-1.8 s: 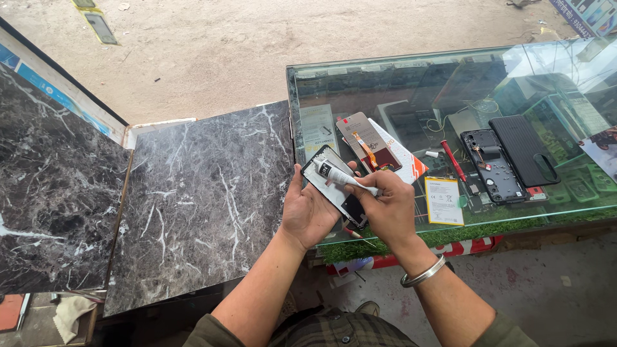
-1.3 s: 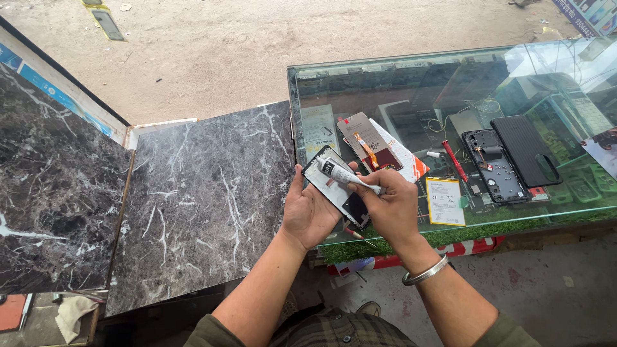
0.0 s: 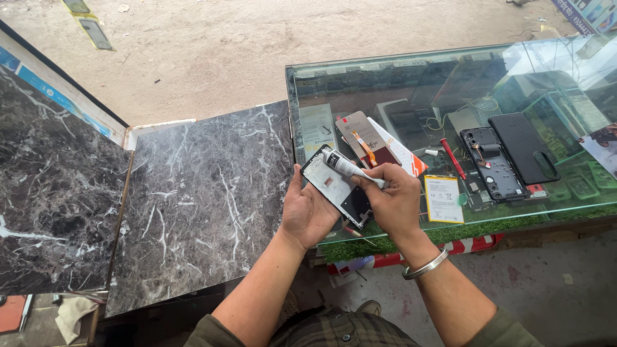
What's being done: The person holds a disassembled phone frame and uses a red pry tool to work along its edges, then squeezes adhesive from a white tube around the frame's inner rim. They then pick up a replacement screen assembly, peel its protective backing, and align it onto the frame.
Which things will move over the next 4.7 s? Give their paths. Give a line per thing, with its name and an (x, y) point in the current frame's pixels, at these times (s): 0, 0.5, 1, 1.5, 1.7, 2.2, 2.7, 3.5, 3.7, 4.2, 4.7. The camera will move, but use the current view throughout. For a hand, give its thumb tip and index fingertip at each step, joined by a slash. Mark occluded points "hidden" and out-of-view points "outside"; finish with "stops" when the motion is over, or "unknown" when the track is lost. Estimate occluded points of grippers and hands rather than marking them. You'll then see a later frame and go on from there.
phone mid-frame with silver plate: (336, 187) (337, 187) (337, 186) (336, 186) (336, 186) (336, 186) (339, 186) (356, 186) (358, 193) (342, 183) (334, 183)
white adhesive tube: (352, 170) (353, 169) (353, 168) (354, 168) (353, 168) (354, 167) (383, 172) (440, 176) (438, 167) (433, 165) (377, 172)
left hand: (295, 164)/(338, 157) (294, 164)/(338, 157) (294, 164)/(338, 157) (295, 165)/(338, 157) (295, 165)/(338, 157) (295, 164)/(339, 157) (294, 165)/(339, 158) (297, 180)/(332, 159) (297, 184)/(335, 168) stops
right hand: (356, 177)/(363, 172) (356, 178)/(361, 173) (356, 176)/(362, 172) (356, 175)/(363, 171) (356, 175)/(363, 172) (357, 175)/(363, 172) (385, 181)/(391, 183) (452, 182)/(426, 169) (453, 174)/(430, 161) (437, 174)/(431, 164) (380, 182)/(390, 180)

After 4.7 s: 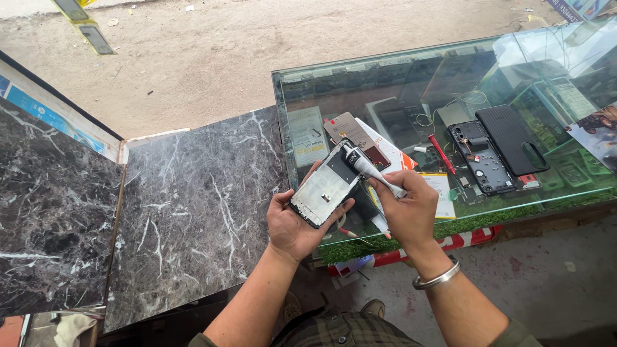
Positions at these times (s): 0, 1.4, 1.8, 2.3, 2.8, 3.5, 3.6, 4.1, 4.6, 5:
white adhesive tube: (370, 171) (372, 167) (371, 167) (369, 170) (366, 170) (364, 173) (362, 175) (359, 179) (356, 183) (355, 183)
right hand: (373, 181)/(384, 178) (374, 175)/(382, 173) (374, 176)/(379, 172) (372, 180)/(377, 177) (370, 181)/(375, 178) (368, 185)/(373, 181) (368, 185)/(373, 182) (367, 189)/(372, 185) (365, 193)/(370, 190) (364, 195)/(369, 192)

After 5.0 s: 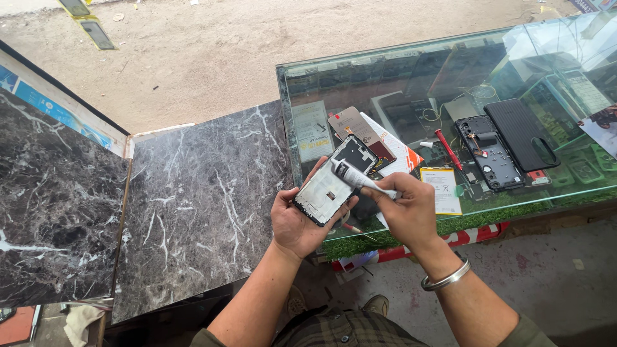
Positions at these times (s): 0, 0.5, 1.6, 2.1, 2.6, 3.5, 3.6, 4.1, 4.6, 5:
white adhesive tube: (360, 178) (357, 182) (355, 186) (353, 188) (353, 187) (344, 199) (344, 200) (341, 203) stops
right hand: (368, 191)/(374, 188) (366, 194)/(370, 190) (363, 199)/(368, 196) (360, 202)/(366, 199) (360, 201)/(366, 198) (354, 208)/(358, 204) (354, 209)/(358, 205) (351, 213)/(357, 210) (349, 216)/(355, 212) (348, 217)/(353, 214)

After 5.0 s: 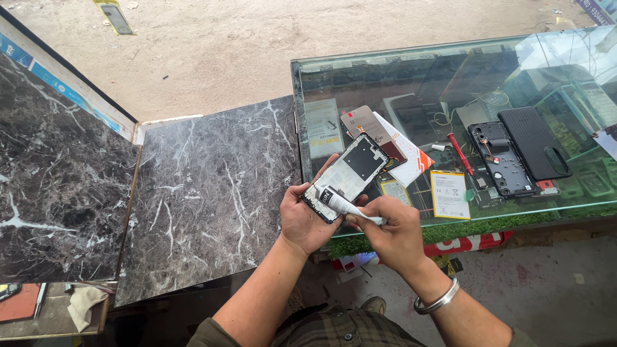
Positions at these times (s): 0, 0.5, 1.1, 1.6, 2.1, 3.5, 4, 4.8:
phone mid-frame with silver plate: (345, 178) (345, 179) (345, 178) (345, 178) (345, 178) (328, 177) (320, 183) (329, 190)
white adhesive tube: (344, 205) (342, 208) (341, 210) (339, 211) (337, 212) (466, 180) (489, 169) (363, 186)
left hand: (307, 185)/(338, 154) (306, 185)/(338, 154) (306, 184)/(338, 153) (306, 185)/(338, 154) (306, 184)/(338, 153) (299, 188)/(300, 152) (295, 163)/(294, 155) (364, 185)/(371, 169)
right hand: (354, 216)/(359, 214) (352, 219)/(357, 215) (351, 219)/(354, 217) (349, 221)/(354, 218) (349, 223)/(351, 218) (472, 198)/(463, 181) (487, 187)/(483, 170) (401, 176)/(404, 157)

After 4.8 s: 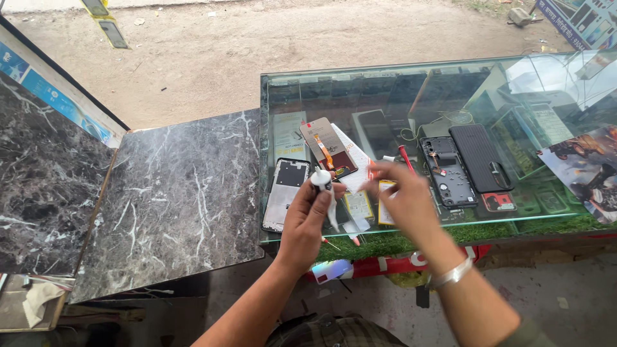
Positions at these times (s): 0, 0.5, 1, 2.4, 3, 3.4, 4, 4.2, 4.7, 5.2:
white adhesive tube: (326, 195) (332, 202) (351, 207) (361, 213) (388, 222) (388, 223) (394, 164) (390, 155) (395, 167) (395, 167)
small white tube cap: (389, 158) (379, 151) (379, 176) (379, 186) (406, 197) (405, 192) (381, 136) (381, 133) stops
left hand: (325, 194)/(335, 180) (361, 202)/(351, 203) (370, 212)/(360, 200) (373, 221)/(364, 212) (385, 232)/(368, 214) (390, 240)/(366, 203) (299, 200)/(291, 177) (273, 196)/(273, 185) (262, 194)/(266, 188) (281, 192)/(285, 185)
right hand: (367, 188)/(370, 169) (382, 155)/(382, 142) (386, 179)/(383, 166) (377, 203)/(380, 176) (388, 228)/(406, 188) (373, 230)/(374, 215) (391, 165)/(408, 151) (391, 162)/(409, 144) (354, 184)/(376, 157) (359, 180)/(402, 149)

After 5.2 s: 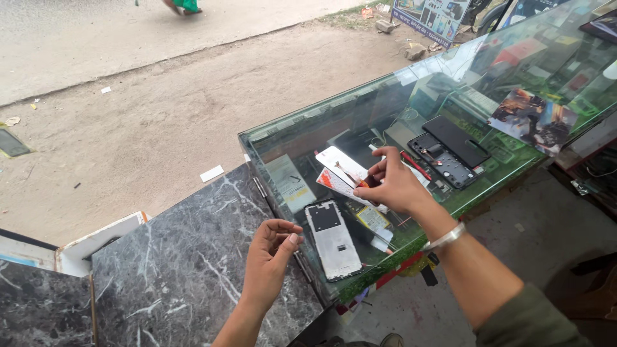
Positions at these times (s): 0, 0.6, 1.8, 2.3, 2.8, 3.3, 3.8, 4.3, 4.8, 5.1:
replacement screen with orange flex cable: (349, 172) (426, 235) (503, 240) (490, 242) (457, 218) (521, 214) (498, 246) (465, 260) (460, 258) (459, 252)
left hand: (295, 235)/(294, 227) (381, 240)/(356, 206) (419, 258)/(386, 215) (406, 253)/(376, 211) (358, 222)/(374, 192) (407, 212)/(404, 188) (379, 216)/(395, 195) (374, 219)/(405, 209) (372, 217)/(404, 208) (369, 216)/(395, 205)
right hand: (356, 193)/(376, 153) (400, 276)/(401, 220) (410, 214)/(424, 201) (432, 203)/(432, 199) (451, 289)/(449, 282) (510, 248)/(522, 234) (411, 264)/(419, 254) (404, 275)/(416, 275) (401, 270)/(413, 271) (395, 267)/(409, 271)

